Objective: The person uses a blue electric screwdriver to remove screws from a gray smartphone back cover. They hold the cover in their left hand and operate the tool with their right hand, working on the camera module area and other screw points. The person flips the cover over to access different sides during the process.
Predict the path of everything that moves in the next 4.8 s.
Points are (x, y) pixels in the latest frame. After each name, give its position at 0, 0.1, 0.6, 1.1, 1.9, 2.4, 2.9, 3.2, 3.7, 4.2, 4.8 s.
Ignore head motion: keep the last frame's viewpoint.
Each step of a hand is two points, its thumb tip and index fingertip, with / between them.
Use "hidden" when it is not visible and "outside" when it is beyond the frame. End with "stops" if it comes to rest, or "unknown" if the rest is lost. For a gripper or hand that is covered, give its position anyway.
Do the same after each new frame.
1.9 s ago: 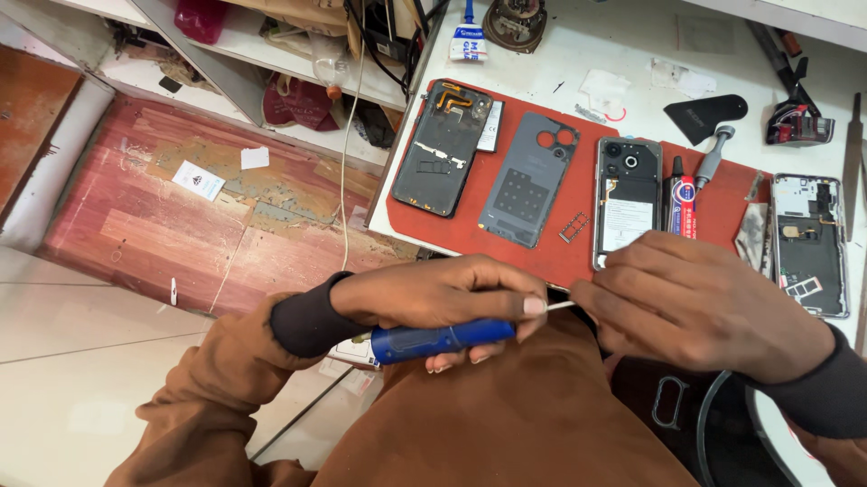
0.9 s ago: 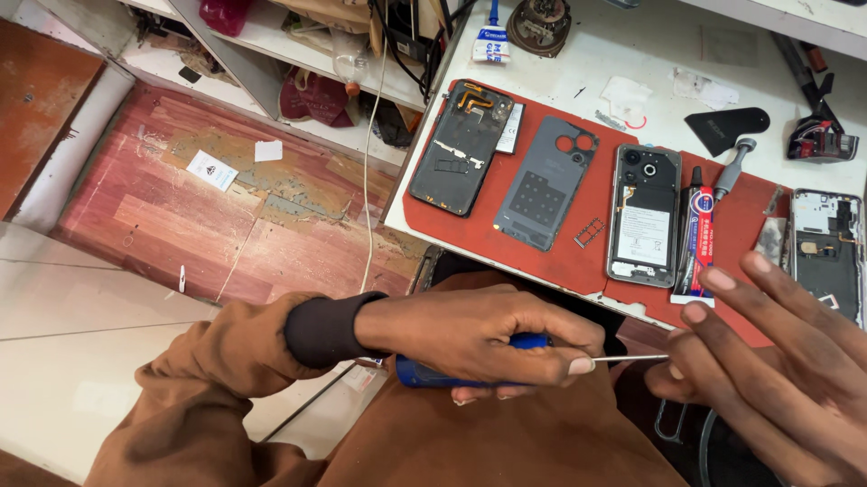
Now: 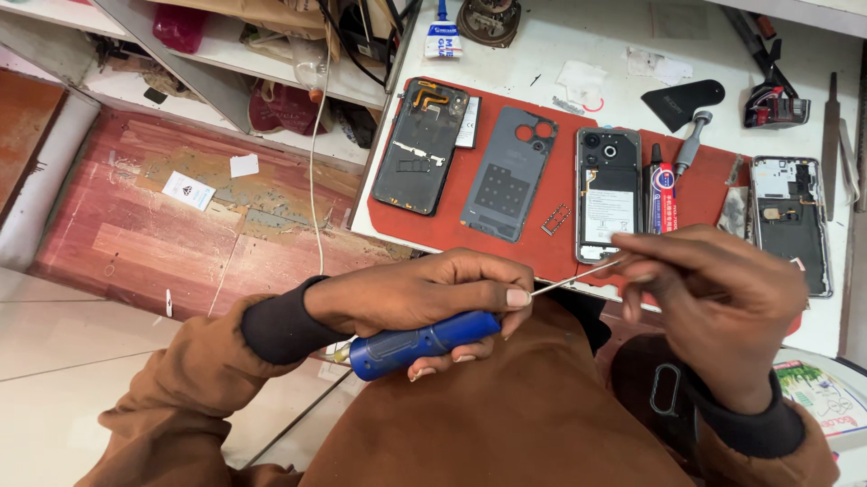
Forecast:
blue electric screwdriver: (436, 340) (437, 341) (439, 368) (424, 328) (577, 306) (570, 312) (614, 315) (650, 291) (673, 274) (639, 273) (610, 297)
gray and white smartphone back cover: (509, 174) (509, 174) (509, 174) (509, 174) (509, 174) (521, 170) (542, 162) (568, 208) (554, 271) (566, 342) (537, 375)
left hand: (523, 296)/(502, 334) (524, 299)/(503, 336) (535, 353)/(502, 384) (502, 269)/(486, 317) (520, 216)/(471, 157) (530, 223)/(477, 174) (511, 184)/(510, 184) (532, 237)/(523, 247) (493, 186)/(527, 161) (571, 239)/(579, 216) (552, 299)/(520, 295)
right hand: (649, 254)/(632, 234) (607, 277)/(602, 245) (616, 340)/(629, 310) (649, 307)/(691, 257) (522, 326)/(540, 271) (519, 327)/(534, 278) (559, 311)/(579, 268) (624, 273)/(624, 233) (605, 257)/(612, 230) (592, 280)/(571, 254) (554, 334)/(554, 278)

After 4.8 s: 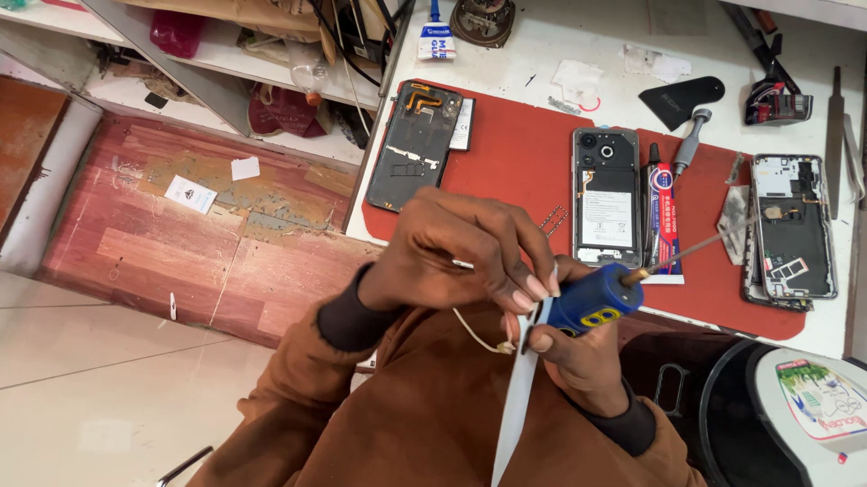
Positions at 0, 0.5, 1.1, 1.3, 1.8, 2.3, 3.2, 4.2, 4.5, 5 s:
blue electric screwdriver: (596, 300) (607, 305) (651, 287) (652, 290) (623, 321) (623, 320) (584, 310) (611, 311) (632, 293) (578, 261)
gray and white smartphone back cover: (519, 379) (530, 378) (547, 314) (546, 306) (525, 289) (527, 276) (447, 252) (478, 242) (498, 225) (458, 133)
left hand: (528, 303)/(497, 299) (538, 310)/(496, 307) (510, 237)/(532, 200) (510, 220)/(531, 197) (510, 238)/(521, 200) (526, 199)/(521, 227) (453, 175)/(471, 192) (500, 162)/(513, 147) (478, 130)/(475, 59) (502, 133)/(541, 108)
right hand: (539, 338)/(542, 282) (556, 339)/(559, 272) (580, 272)/(583, 248) (579, 270)/(591, 250) (551, 285)/(568, 275) (554, 286)/(573, 268) (519, 290)/(521, 275) (540, 286)/(552, 292) (565, 268)/(577, 268) (571, 268)/(567, 216)

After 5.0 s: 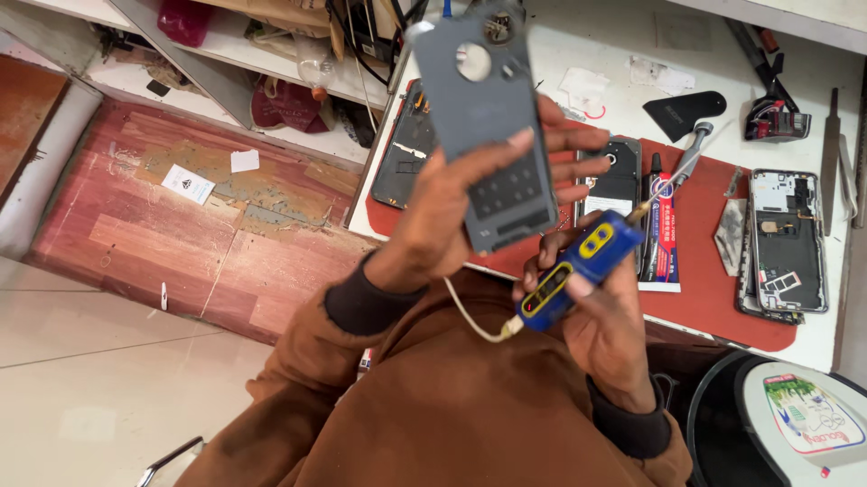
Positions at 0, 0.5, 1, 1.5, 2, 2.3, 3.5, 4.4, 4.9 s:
blue electric screwdriver: (585, 262) (521, 308) (517, 311) (525, 312) (521, 322) (518, 321) (521, 307) (526, 306) (531, 311)
gray and white smartphone back cover: (485, 129) (473, 82) (450, 77) (431, 78) (408, 100) (416, 95) (452, 67) (455, 73) (422, 99)
left hand: (523, 131)/(559, 110) (486, 38)/(532, 48) (504, 53)/(522, 88) (487, 60)/(510, 61) (437, 77)/(494, 138) (446, 68)/(511, 148) (494, 29)/(523, 72) (496, 38)/(520, 83) (477, 87)/(498, 105)
right hand: (578, 269)/(575, 218) (506, 323)/(498, 252) (503, 319)/(489, 280) (510, 322)/(496, 284) (513, 338)/(493, 294) (508, 340)/(490, 293) (505, 315)/(493, 288) (510, 314)/(498, 285) (524, 321)/(506, 284)

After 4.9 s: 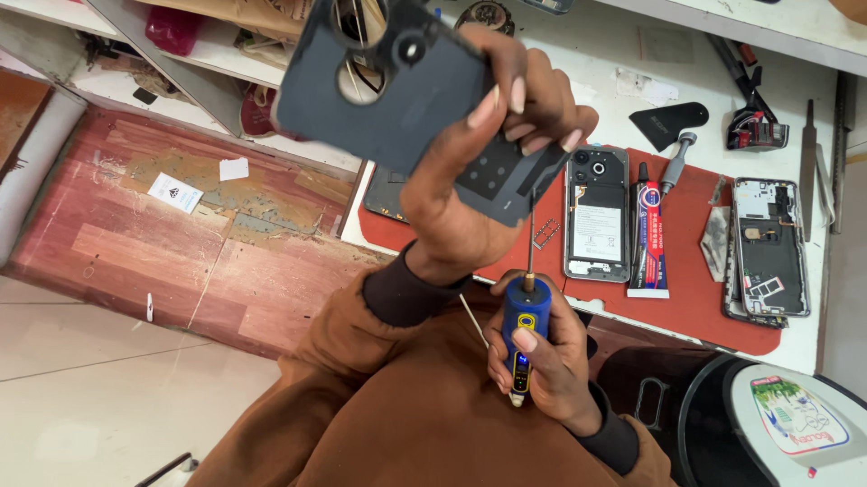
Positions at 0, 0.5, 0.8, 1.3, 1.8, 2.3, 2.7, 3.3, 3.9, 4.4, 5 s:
gray and white smartphone back cover: (427, 115) (401, 162) (383, 135) (414, 108) (431, 99) (411, 116) (392, 124) (400, 162) (438, 237) (408, 102) (427, 96)
left hand: (481, 105)/(500, 122) (434, 185)/(484, 165) (438, 165)/(485, 147) (442, 92)/(482, 91) (536, 131)/(538, 49) (552, 210)/(521, 123) (539, 161)/(519, 111) (493, 169)/(527, 125) (516, 210)/(571, 205) (457, 120)/(519, 75) (469, 90)/(526, 80)
right hand: (519, 329)/(500, 293) (526, 344)/(501, 297) (511, 338)/(495, 299) (504, 325)/(492, 293) (503, 332)/(491, 298) (515, 346)/(498, 306) (511, 349)/(493, 307) (493, 321)/(492, 281) (552, 323)/(530, 282) (492, 329)/(485, 286) (496, 315)/(488, 289)

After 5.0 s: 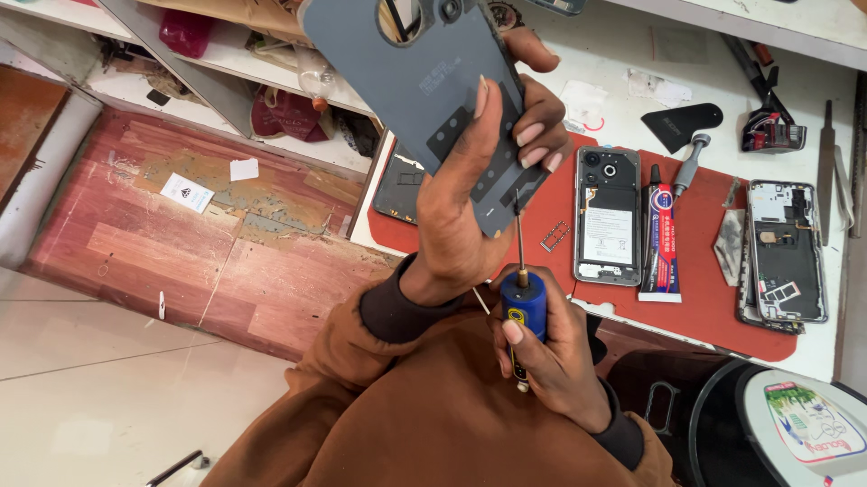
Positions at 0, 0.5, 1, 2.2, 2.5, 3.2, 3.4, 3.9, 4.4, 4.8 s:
blue electric screwdriver: (523, 313) (585, 311) (516, 316) (520, 313) (524, 313) (521, 314) (522, 317) stops
gray and white smartphone back cover: (436, 97) (406, 90) (457, 95) (472, 98) (468, 99) (455, 96) (459, 98) (391, 116) (401, 110) (408, 99)
left hand: (480, 91)/(538, 80) (409, 76)/(489, 72) (475, 77)/(553, 92) (476, 82)/(563, 94) (473, 84)/(556, 97) (486, 84)/(549, 83) (495, 92)/(557, 86) (470, 139)/(517, 86) (446, 110)/(511, 81) (442, 94)/(516, 77)
right hand: (506, 318)/(498, 291) (573, 318)/(567, 270) (499, 323)/(490, 296) (502, 317)/(495, 290) (504, 319)/(495, 292) (505, 322)/(493, 297) (507, 324)/(495, 299) stops

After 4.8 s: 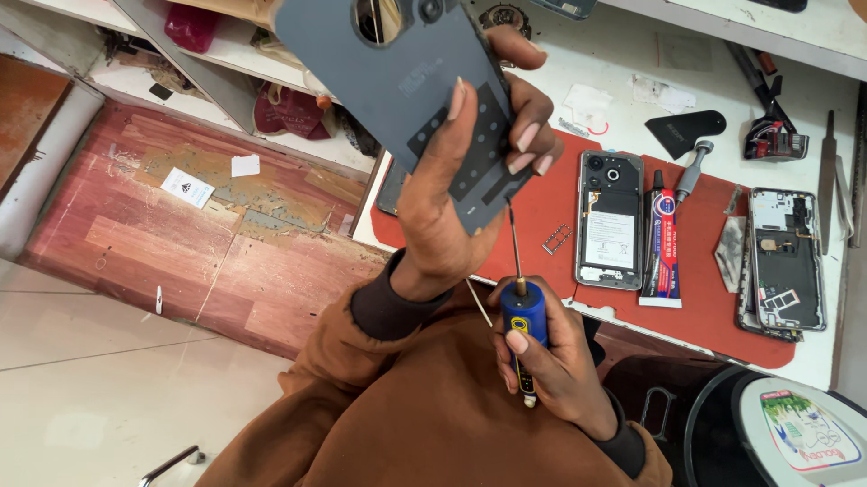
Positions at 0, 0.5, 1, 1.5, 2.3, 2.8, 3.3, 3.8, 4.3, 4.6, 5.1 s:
gray and white smartphone back cover: (417, 97) (435, 96) (433, 96) (429, 93) (432, 94) (436, 96) (427, 94) (432, 94) (433, 95) (429, 94) (438, 96)
left hand: (452, 93)/(525, 78) (460, 91)/(538, 84) (455, 89)/(535, 82) (453, 86)/(535, 79) (452, 89)/(535, 82) (459, 89)/(538, 86) (453, 88)/(533, 82) (459, 88)/(537, 87) (459, 89)/(534, 86) (454, 89)/(534, 85) (463, 91)/(544, 90)
right hand: (509, 329)/(494, 303) (509, 328)/(494, 302) (509, 325)/(495, 300) (525, 325)/(512, 297) (511, 326)/(499, 301) (518, 321)/(507, 297) (514, 325)/(502, 300) stops

